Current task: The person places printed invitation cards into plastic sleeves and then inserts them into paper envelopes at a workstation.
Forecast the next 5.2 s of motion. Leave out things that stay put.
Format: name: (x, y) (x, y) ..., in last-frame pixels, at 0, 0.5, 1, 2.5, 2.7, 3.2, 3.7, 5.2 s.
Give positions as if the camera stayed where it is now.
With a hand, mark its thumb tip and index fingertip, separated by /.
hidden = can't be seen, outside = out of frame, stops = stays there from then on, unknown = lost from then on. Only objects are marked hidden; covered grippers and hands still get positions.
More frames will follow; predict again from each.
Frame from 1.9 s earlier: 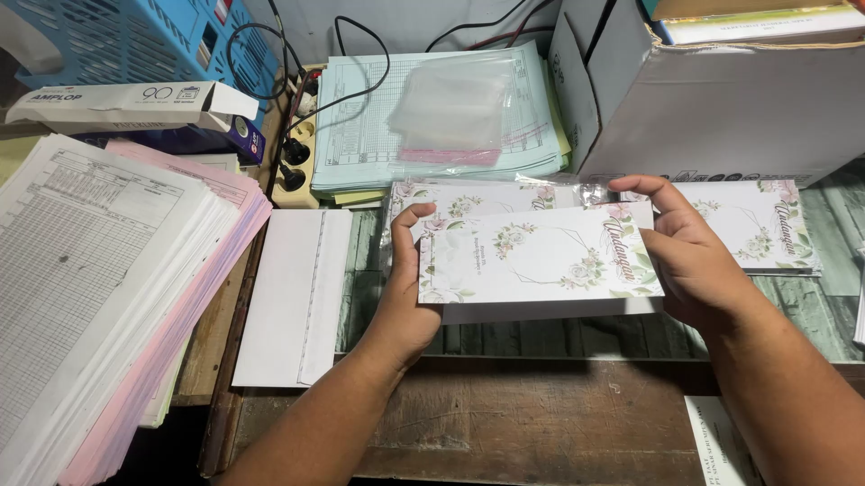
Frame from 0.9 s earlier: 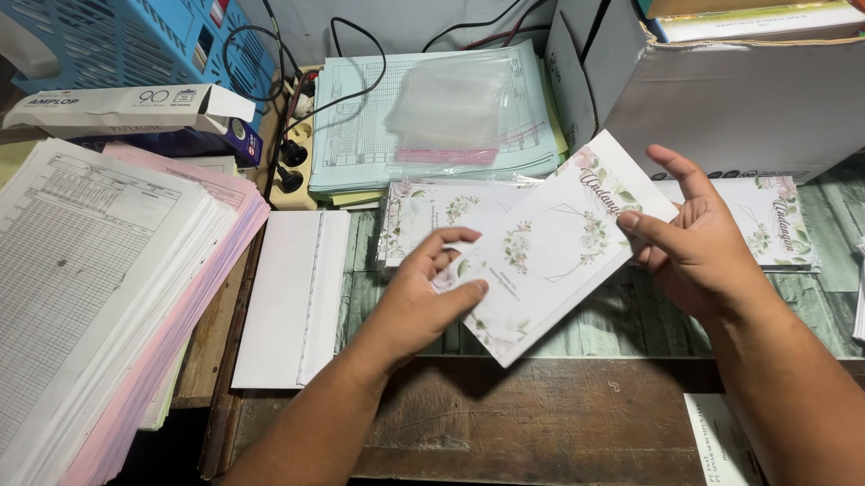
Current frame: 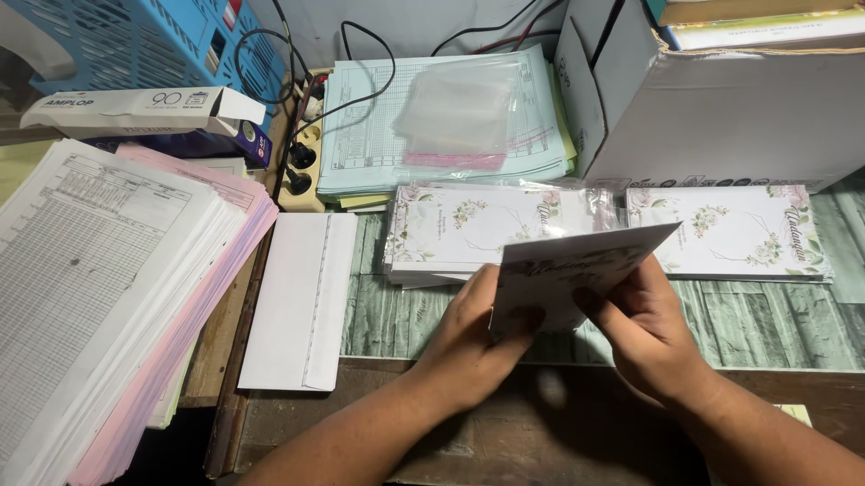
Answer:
floral invitation card with white insert: (570, 277) (566, 396) (562, 395) (571, 357) (627, 299) (577, 307) (594, 293) (583, 427)
clear plastic sleeve: hidden hidden (469, 110) outside (472, 94) (502, 232) (509, 234) (485, 266)
left hand: (541, 316)/(533, 293) (449, 141)/(458, 128) (452, 117)/(453, 122) outside/(480, 19) (478, 174)/(471, 180) (467, 287)/(477, 283) (488, 319)/(499, 315) (438, 245)/(460, 253)
right hand: (588, 296)/(587, 254) (576, 370)/(540, 323) (560, 367)/(533, 352) (588, 336)/(553, 312) (632, 286)/(602, 265) (590, 288)/(541, 258) (613, 278)/(589, 245) (578, 405)/(588, 416)

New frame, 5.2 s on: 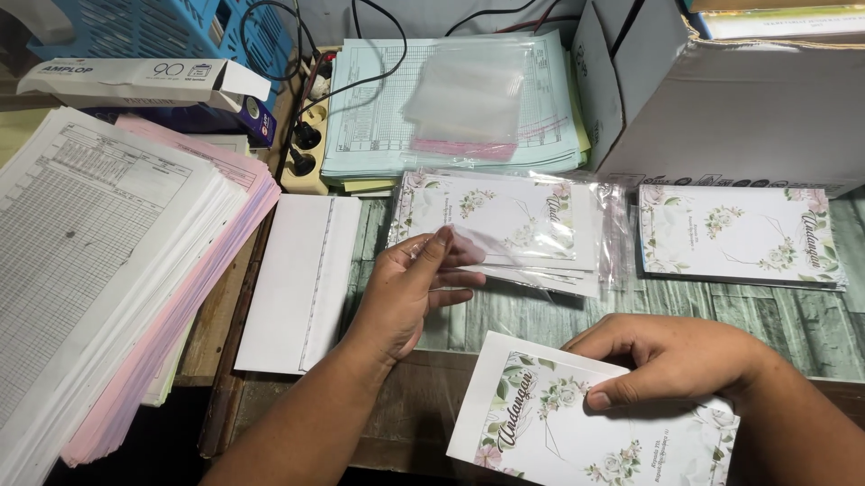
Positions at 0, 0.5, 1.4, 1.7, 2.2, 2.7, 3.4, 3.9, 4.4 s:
floral invitation card with white insert: (588, 425) (592, 412) (601, 400) (629, 361) (609, 335) (551, 380) (615, 358) (708, 212) (715, 198)
clear plastic sleeve: (493, 257) (477, 266) (480, 262) (474, 262) (487, 265) (526, 286) (504, 336) (508, 373) (511, 353)
left hand: (447, 233)/(468, 242) (465, 263)/(465, 223) (443, 245)/(436, 226) (424, 231)/(436, 221) (422, 239)/(433, 224) (483, 291)/(492, 284) (492, 284)/(480, 275) (513, 332)/(519, 306) (542, 328)/(545, 301)
right hand: (584, 403)/(593, 414) (590, 394)/(594, 406) (602, 377)/(605, 390) (644, 345)/(612, 346) (643, 329)/(612, 312) (590, 368)/(544, 331) (643, 346)/(560, 292) (728, 219)/(710, 162) (737, 211)/(740, 162)

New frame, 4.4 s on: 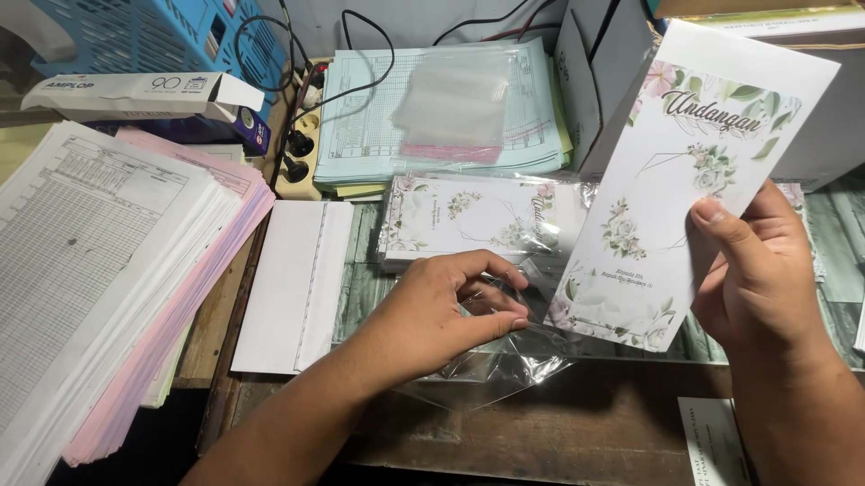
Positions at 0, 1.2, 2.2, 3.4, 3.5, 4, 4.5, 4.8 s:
floral invitation card with white insert: (683, 192) (676, 187) (619, 231) (621, 205) (587, 228) (619, 214) (597, 220) (606, 204)
clear plastic sleeve: (493, 344) (538, 321) (527, 326) (599, 233) (582, 233) (619, 210) (604, 206) (613, 197)
left hand: (522, 320)/(525, 294) (559, 299)/(565, 268) (545, 287)/(544, 246) (566, 199)/(564, 135) (570, 196)/(561, 134) (577, 204)/(570, 144) (554, 181)/(549, 177) (555, 190)/(556, 154)
right hand: (702, 203)/(705, 157) (689, 205)/(708, 146) (624, 260)/(617, 224) (754, 191)/(769, 127) (686, 231)/(690, 169) (694, 166)/(690, 148) (721, 126)/(709, 129) (735, 132)/(717, 127)

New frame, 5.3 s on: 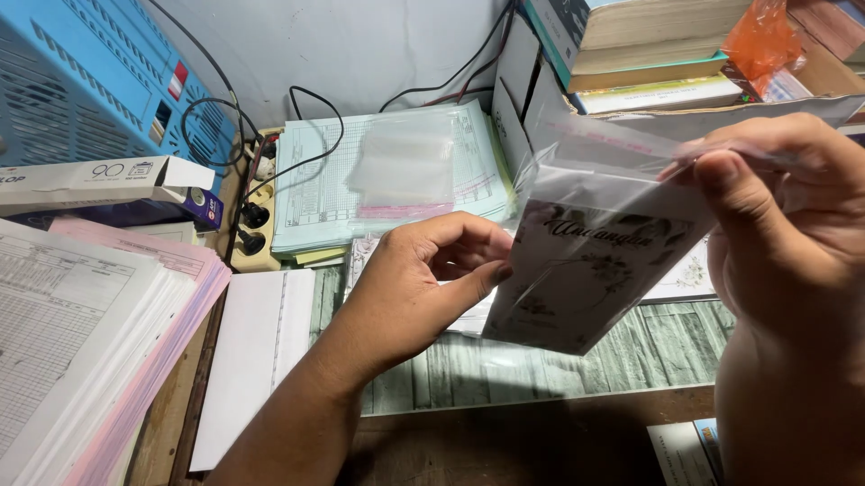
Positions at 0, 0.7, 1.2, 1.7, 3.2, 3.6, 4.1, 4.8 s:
floral invitation card with white insert: (595, 263) (488, 305) (438, 273) (438, 272) (430, 276) stops
clear plastic sleeve: (597, 250) (502, 296) (453, 274) (456, 273) (446, 279) stops
floral invitation card with blue inner corners: (687, 274) (687, 274) (687, 274) (687, 274) (637, 274) (568, 484) (507, 459) (503, 437)
left hand: (507, 268)/(513, 257) (432, 295)/(455, 293) (386, 237)/(381, 207) (376, 236)/(381, 209) (290, 350)/(286, 315) (469, 424)/(482, 360) (510, 453)/(532, 386) (495, 435)/(517, 363)
right hand: (715, 165)/(703, 155) (588, 288)/(565, 230) (517, 267)/(529, 227) (540, 252)/(556, 227) (715, 244)/(699, 235) (622, 484)/(600, 406) outside/(506, 403) (558, 481)/(517, 397)

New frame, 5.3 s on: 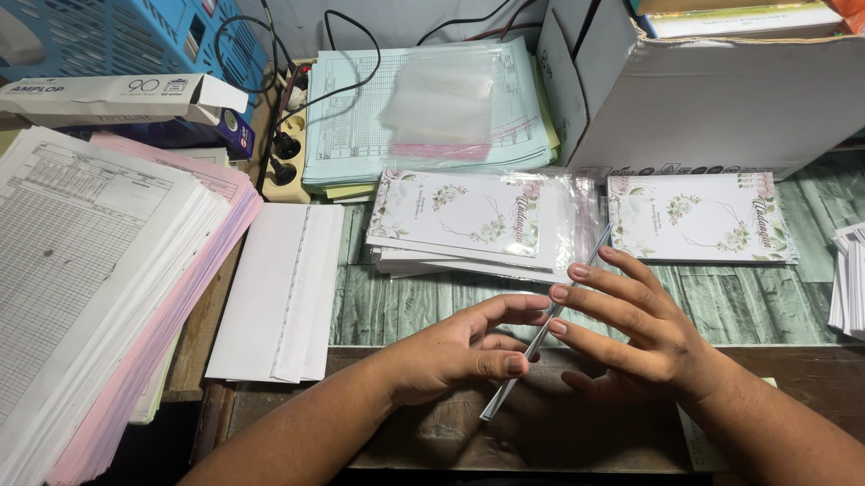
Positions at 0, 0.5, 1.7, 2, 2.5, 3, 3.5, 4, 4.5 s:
floral invitation card with blue inner corners: (543, 331) (545, 332) (556, 322) (549, 332) (572, 343) (538, 363) (559, 374) (564, 369) (565, 367)
left hand: (524, 364)/(546, 306) (529, 381)/(548, 309) (491, 338)/(499, 280) (485, 361)/(518, 275) (499, 345)/(519, 278) (459, 329)/(465, 298) (419, 293)/(416, 283) (343, 282)/(317, 251) (310, 269)/(309, 262)
right hand: (568, 373)/(554, 326) (550, 358)/(552, 327) (655, 355)/(629, 323) (625, 256)/(625, 228) (663, 242)/(611, 197) (619, 271)/(558, 252) (590, 307)/(578, 293) (592, 301)/(583, 292) (593, 297)/(586, 288)

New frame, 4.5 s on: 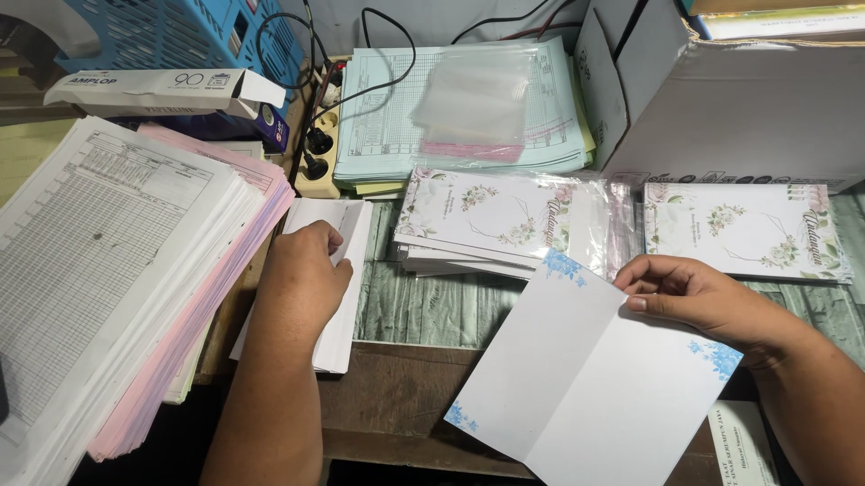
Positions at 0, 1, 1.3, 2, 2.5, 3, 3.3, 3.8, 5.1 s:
floral invitation card with blue inner corners: (592, 375) (554, 277) (549, 270) (601, 189) (587, 190) (578, 192) (578, 192) (578, 190) (615, 268)
white paper envelope: (308, 277) (614, 362) (601, 363) (610, 265) (594, 269) (589, 270) (586, 272) (583, 273) (600, 328)
left hand: (339, 262)/(338, 256) (563, 331)/(581, 301) (560, 322)/(571, 305) (504, 250)/(516, 228) (492, 253)/(487, 226) (490, 253)/(487, 218) (486, 253)/(478, 217) (484, 252)/(475, 212) (479, 264)/(501, 259)
right hand: (624, 305)/(617, 296) (641, 274)/(631, 273) (634, 294)/(627, 270) (702, 246)/(722, 202) (679, 252)/(685, 210) (673, 261)/(681, 210) (669, 265)/(674, 212) (667, 275)/(669, 216) (697, 248)/(686, 219)

